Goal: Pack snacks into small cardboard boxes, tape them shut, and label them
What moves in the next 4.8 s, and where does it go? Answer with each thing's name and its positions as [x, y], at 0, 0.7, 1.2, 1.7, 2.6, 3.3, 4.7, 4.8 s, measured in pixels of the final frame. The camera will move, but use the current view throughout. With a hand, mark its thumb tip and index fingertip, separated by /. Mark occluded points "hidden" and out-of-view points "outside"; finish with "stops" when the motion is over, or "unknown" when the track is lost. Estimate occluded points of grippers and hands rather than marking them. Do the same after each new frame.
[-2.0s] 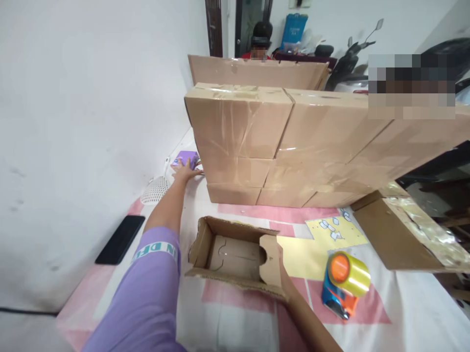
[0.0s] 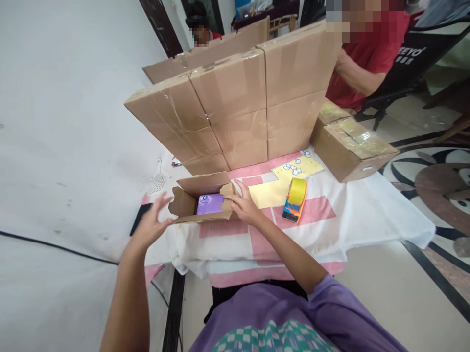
tape dispenser with yellow roll: [295, 199] [294, 200] [260, 212] [277, 203] [290, 237] [285, 248] [292, 200] [288, 203]
strip of clear tape: hidden hidden hidden [263, 243] [274, 292] [266, 300] [244, 231] [239, 226]
left hand: [181, 211]/[174, 192] [205, 209]/[204, 206] [242, 225]/[245, 224] [262, 238]/[261, 247] [270, 276]/[267, 283] [263, 281]/[260, 289] [243, 231]/[239, 222] [240, 230]/[235, 219]
right hand: [228, 207]/[225, 196] [300, 192]/[310, 189] [263, 210]/[255, 209] [294, 189]/[286, 203] [303, 220]/[302, 228] [305, 229]/[299, 234] [296, 187]/[292, 189] [291, 189]/[288, 191]

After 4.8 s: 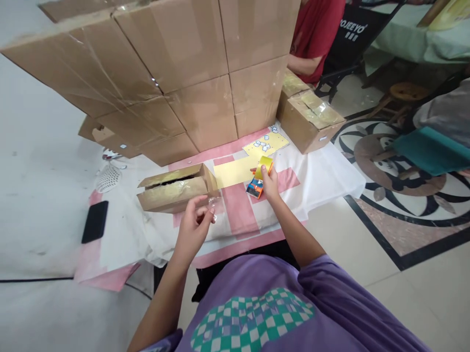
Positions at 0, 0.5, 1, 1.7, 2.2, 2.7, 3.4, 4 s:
strip of clear tape: [213, 205] [201, 202] [183, 192] [175, 177] stops
small white label sticker: hidden hidden hidden hidden hidden [257, 143] [213, 172] hidden
left hand: [214, 208]/[208, 199] [200, 220]/[195, 205] [175, 205]/[167, 195] [195, 194]/[193, 184] [195, 196]/[193, 185] [195, 196]/[193, 186] [191, 201]/[190, 188] [186, 202]/[185, 190]
right hand: [262, 162]/[259, 165] [203, 209]/[200, 198] [183, 178]/[189, 186] [209, 148]/[210, 131] [259, 143]/[254, 145] [259, 146]/[257, 147] [214, 182]/[208, 173] [197, 214]/[203, 176]

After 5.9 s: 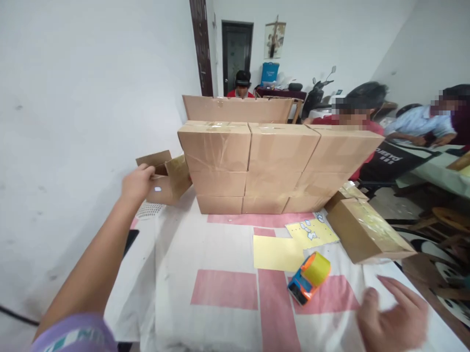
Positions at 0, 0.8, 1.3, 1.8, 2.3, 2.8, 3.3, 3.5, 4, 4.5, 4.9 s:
small cardboard box: [166, 178] [210, 241] [208, 241] [206, 241] [209, 240] [218, 249] [212, 247] [212, 246] [209, 251] stops
tape dispenser with yellow roll: [309, 278] [309, 278] [309, 278] [309, 278] [309, 278] [309, 278] [308, 278] [307, 272] [293, 306] [287, 312] [292, 294]
white and brown snack packet: [176, 192] [176, 192] [162, 173] [170, 203] [207, 239] hidden hidden hidden hidden hidden hidden
left hand: [155, 178]/[154, 180] [160, 186]/[158, 186] [164, 168]/[163, 166] [127, 192]/[115, 195] [187, 234]/[191, 224] [202, 238]/[195, 223] [217, 261]/[212, 236] [221, 261]/[214, 236] [283, 329]/[277, 320] outside outside
right hand: [366, 283]/[377, 279] [228, 264]/[244, 230] unknown

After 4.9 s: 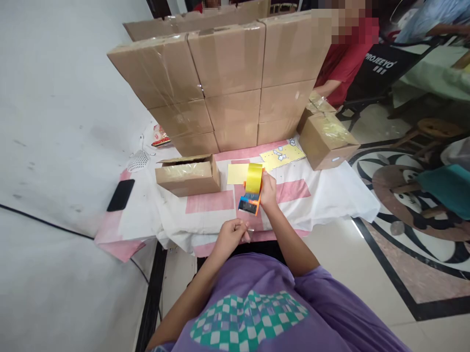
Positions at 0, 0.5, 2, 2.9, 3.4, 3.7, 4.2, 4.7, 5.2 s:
small cardboard box: [189, 176] [189, 176] [185, 171] [188, 166] [184, 162] [184, 162] [184, 162] [177, 164] [172, 164]
tape dispenser with yellow roll: [252, 189] [265, 176] stops
strip of clear tape: [248, 222] [182, 187] [184, 162] [184, 162] [184, 162] [184, 162] [184, 162] hidden hidden
small white label sticker: hidden hidden hidden [226, 166] [224, 171] [222, 171] [212, 175] [197, 185] [197, 185]
left hand: [246, 220]/[244, 232] [184, 189]/[189, 192] [199, 187]/[195, 177] [200, 187]/[193, 177] [205, 185]/[196, 178] [218, 181]/[220, 188] [218, 199]/[216, 207] [157, 175]/[146, 174] [139, 187]/[145, 176]
right hand: [267, 171]/[253, 178] [268, 164]/[265, 169] [262, 135]/[258, 136] [227, 167]/[227, 168] [222, 170]/[226, 172] [225, 169]/[226, 172] [212, 177]/[219, 173] [200, 198]/[201, 181] [191, 194]/[210, 149]

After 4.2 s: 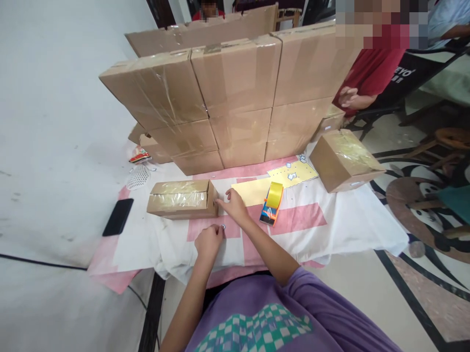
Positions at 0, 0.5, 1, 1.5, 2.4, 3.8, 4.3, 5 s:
small cardboard box: [183, 198] [178, 195] [173, 198] [251, 179] [341, 156] stops
small cardboard box: [149, 143] [149, 143] [149, 143] [149, 143] [146, 140] [177, 190] [172, 190] [172, 194]
red and beige snack packet: [139, 155] [139, 155] [139, 155] [139, 155] hidden hidden [47, 149] [171, 198]
small white label sticker: [217, 198] [342, 180] stops
left hand: [223, 226]/[221, 234] [157, 202]/[146, 199] [136, 219]/[144, 203] [158, 217]/[173, 210] [160, 135]/[156, 131] unknown
right hand: [217, 200]/[224, 196] [203, 226]/[204, 206] [194, 230]/[215, 178] unknown

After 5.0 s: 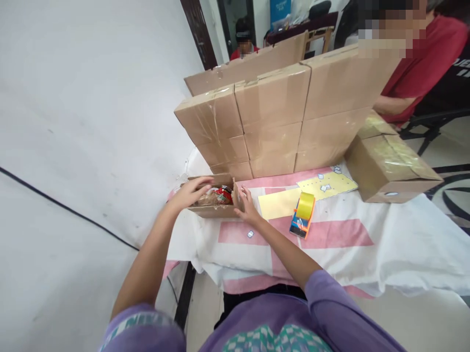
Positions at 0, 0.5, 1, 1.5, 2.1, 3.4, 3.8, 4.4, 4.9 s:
small cardboard box: [211, 197] [209, 197] [219, 196] [224, 200] stops
tape dispenser with yellow roll: [302, 214] [302, 214] [302, 214] [302, 214] [292, 210] [327, 219] [301, 212] stops
red and beige snack packet: [216, 196] [224, 190] stops
strip of clear tape: hidden hidden hidden hidden hidden [236, 227] [226, 214] [237, 204] [233, 201]
left hand: [217, 190]/[222, 184] [197, 207]/[177, 188] [206, 192]/[200, 180] [220, 200]/[220, 193] [241, 209]/[231, 194] [236, 222]/[236, 223] [230, 217]/[229, 213] [226, 213]/[221, 201] [225, 204]/[215, 196]
right hand: [230, 208]/[236, 187] [230, 199]/[228, 177] [258, 176]/[255, 166] [280, 201]/[278, 198] [287, 208]/[293, 213] [327, 207]/[320, 211] [314, 212]/[326, 205] [250, 200]/[248, 202] [241, 198]/[243, 205]

